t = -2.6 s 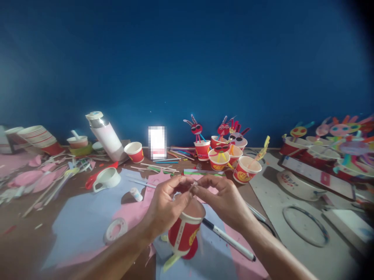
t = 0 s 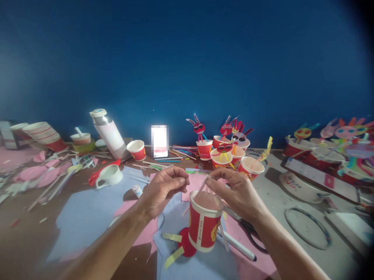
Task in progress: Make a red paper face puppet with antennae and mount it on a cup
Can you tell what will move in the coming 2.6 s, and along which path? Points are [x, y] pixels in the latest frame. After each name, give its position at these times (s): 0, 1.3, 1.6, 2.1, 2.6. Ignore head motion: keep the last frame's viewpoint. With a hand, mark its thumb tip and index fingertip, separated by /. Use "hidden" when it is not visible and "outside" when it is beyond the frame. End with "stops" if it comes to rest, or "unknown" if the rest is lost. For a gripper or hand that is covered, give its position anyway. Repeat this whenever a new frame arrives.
red paper cup with attached straw: [205, 221] [214, 215] [212, 223] [207, 224] [203, 216]
red paper face with yellow antennae: [186, 242] [186, 242] [189, 248] [189, 254] [184, 252]
left hand: [188, 179]/[187, 178] [186, 231]/[187, 227] [183, 233]/[185, 231] [184, 234]/[186, 234] [177, 230]/[181, 229]
right hand: [207, 179]/[210, 187] [218, 181]/[218, 184] [212, 189]/[215, 193] [208, 190]/[208, 193] [205, 185]/[206, 186]

